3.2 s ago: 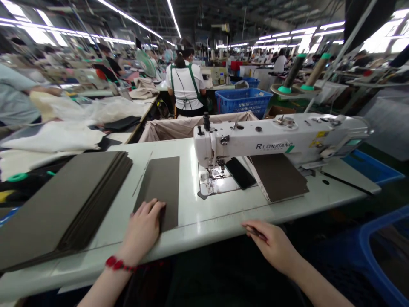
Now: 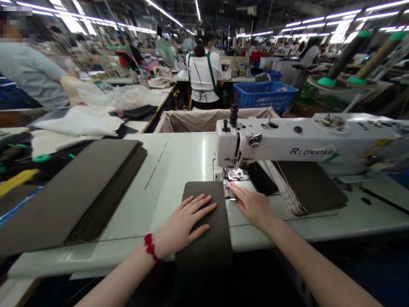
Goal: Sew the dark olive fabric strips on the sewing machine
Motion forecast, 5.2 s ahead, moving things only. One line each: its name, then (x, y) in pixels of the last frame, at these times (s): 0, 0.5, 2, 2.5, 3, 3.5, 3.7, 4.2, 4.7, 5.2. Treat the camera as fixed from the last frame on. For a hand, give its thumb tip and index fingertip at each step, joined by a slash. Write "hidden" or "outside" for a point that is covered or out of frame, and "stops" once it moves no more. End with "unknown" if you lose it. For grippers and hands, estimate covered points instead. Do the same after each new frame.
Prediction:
dark olive fabric strip: (206, 226) (211, 232) (211, 207) (209, 185) (206, 170) (205, 157) stops
left hand: (208, 228)/(217, 207) (215, 216)/(223, 198) (214, 212)/(221, 197) (213, 211)/(220, 196) (213, 211)/(219, 195) (215, 196)/(218, 179) (215, 194)/(217, 176) (215, 194)/(217, 175) unknown

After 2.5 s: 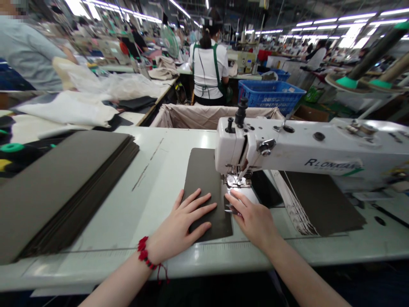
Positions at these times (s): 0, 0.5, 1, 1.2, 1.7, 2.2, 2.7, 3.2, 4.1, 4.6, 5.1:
dark olive fabric strip: (206, 191) (204, 174) (203, 158) (203, 156) (202, 155) (203, 156) (204, 156) (148, 236) (175, 250) (174, 254) (184, 261)
small thread snips: (231, 211) (232, 211) (231, 211) (231, 211) (231, 211) (232, 210) (234, 209) (233, 209) (261, 295) (262, 279) (282, 303)
left hand: (208, 224)/(217, 206) (208, 223)/(216, 204) (211, 204)/(216, 185) (212, 202)/(215, 181) (212, 203)/(215, 181) unknown
right hand: (236, 211)/(227, 196) (237, 211)/(227, 195) (239, 211)/(228, 194) (239, 211)/(228, 194) (239, 211)/(229, 195) (239, 211)/(229, 195) (238, 212)/(229, 195) (239, 214)/(230, 198) (255, 297)/outside (261, 283)/(258, 288) (279, 291)/(274, 286)

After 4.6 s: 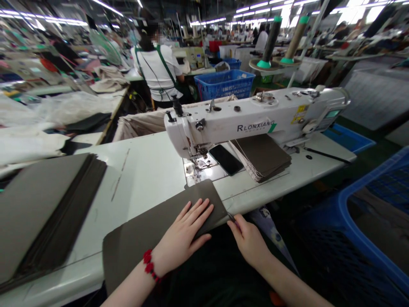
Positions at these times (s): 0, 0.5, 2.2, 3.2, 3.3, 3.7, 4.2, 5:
dark olive fabric strip: (161, 230) (173, 233) (12, 224) stops
dark olive fabric strip: (263, 154) (263, 154) (201, 246) (193, 223) (194, 219) (195, 222) (195, 222) (189, 208)
small thread snips: (234, 222) (245, 227) (221, 210) (203, 186) stops
left hand: (206, 231)/(211, 206) (168, 220)/(165, 216) unknown
right hand: (232, 224)/(233, 229) (242, 221)/(240, 221) (212, 215)/(200, 217) (207, 185)/(198, 175) stops

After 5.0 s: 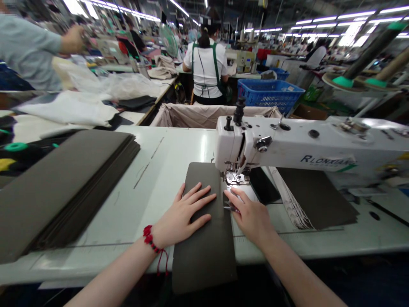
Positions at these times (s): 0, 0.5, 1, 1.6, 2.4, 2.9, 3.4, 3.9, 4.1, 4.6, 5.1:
dark olive fabric strip: (204, 222) (205, 201) (204, 179) (204, 162) (202, 157) (203, 150) (171, 198) (187, 221) (186, 225) (187, 226) (192, 221)
small thread snips: (229, 207) (229, 207) (229, 208) (231, 208) (230, 207) (232, 205) (236, 208) (283, 267) (273, 278) (260, 272) (265, 272)
left hand: (209, 216)/(217, 196) (209, 217)/(217, 197) (209, 217)/(217, 197) (208, 211)/(213, 190) (209, 210)/(213, 189) (213, 171)/(214, 162) (179, 201)/(178, 187) (196, 236)/(209, 219) (238, 269)/(244, 247) (250, 268)/(250, 270) (202, 230)/(198, 201)
right hand: (234, 207)/(226, 192) (235, 207)/(227, 192) (235, 208)/(227, 192) (236, 208)/(227, 191) (237, 208)/(227, 191) (236, 208)/(229, 192) (241, 209)/(232, 196) (276, 268)/(273, 268) (269, 283)/(268, 282) (260, 281)/(261, 283) (262, 278)/(261, 255)

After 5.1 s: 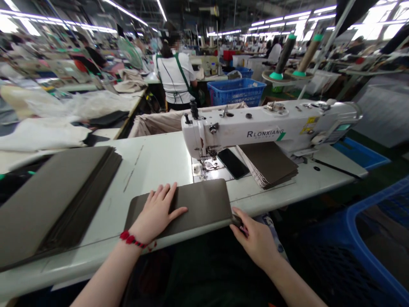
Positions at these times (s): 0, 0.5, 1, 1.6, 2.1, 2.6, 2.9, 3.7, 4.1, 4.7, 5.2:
dark olive fabric strip: (182, 209) (56, 193) (48, 199) (41, 205) stops
dark olive fabric strip: (270, 162) (269, 163) (263, 172) (186, 232) (189, 209) hidden hidden (191, 209) (189, 198) (187, 178) (183, 166)
small thread snips: (238, 223) (255, 217) (277, 209) (191, 267) (209, 186) stops
left hand: (187, 207)/(181, 188) (27, 178)/(14, 187) (40, 177)/(28, 181) (181, 221)/(182, 199) (188, 201)/(191, 182) unknown
right hand: (237, 226)/(235, 213) (270, 193)/(271, 175) (277, 209)/(263, 196) (186, 269)/(184, 260) (210, 186)/(202, 175) stops

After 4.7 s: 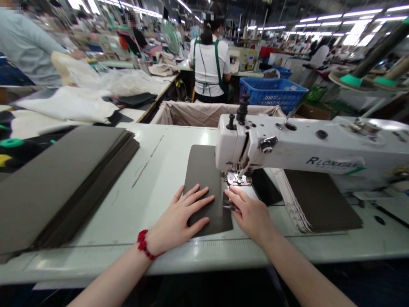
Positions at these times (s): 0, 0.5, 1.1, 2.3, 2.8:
dark olive fabric strip: (206, 188) (203, 172) (202, 158) (203, 149) (164, 223)
small thread snips: (231, 208) (232, 207) (230, 207) (234, 205) (269, 231)
left hand: (206, 218)/(215, 198) (207, 216)/(214, 196) (208, 217)/(212, 191) (218, 161)/(214, 154) (172, 240)/(181, 219)
right hand: (235, 207)/(226, 191) (235, 206)/(226, 192) (237, 208)/(226, 191) (237, 208)/(228, 193) (263, 231)/(256, 222)

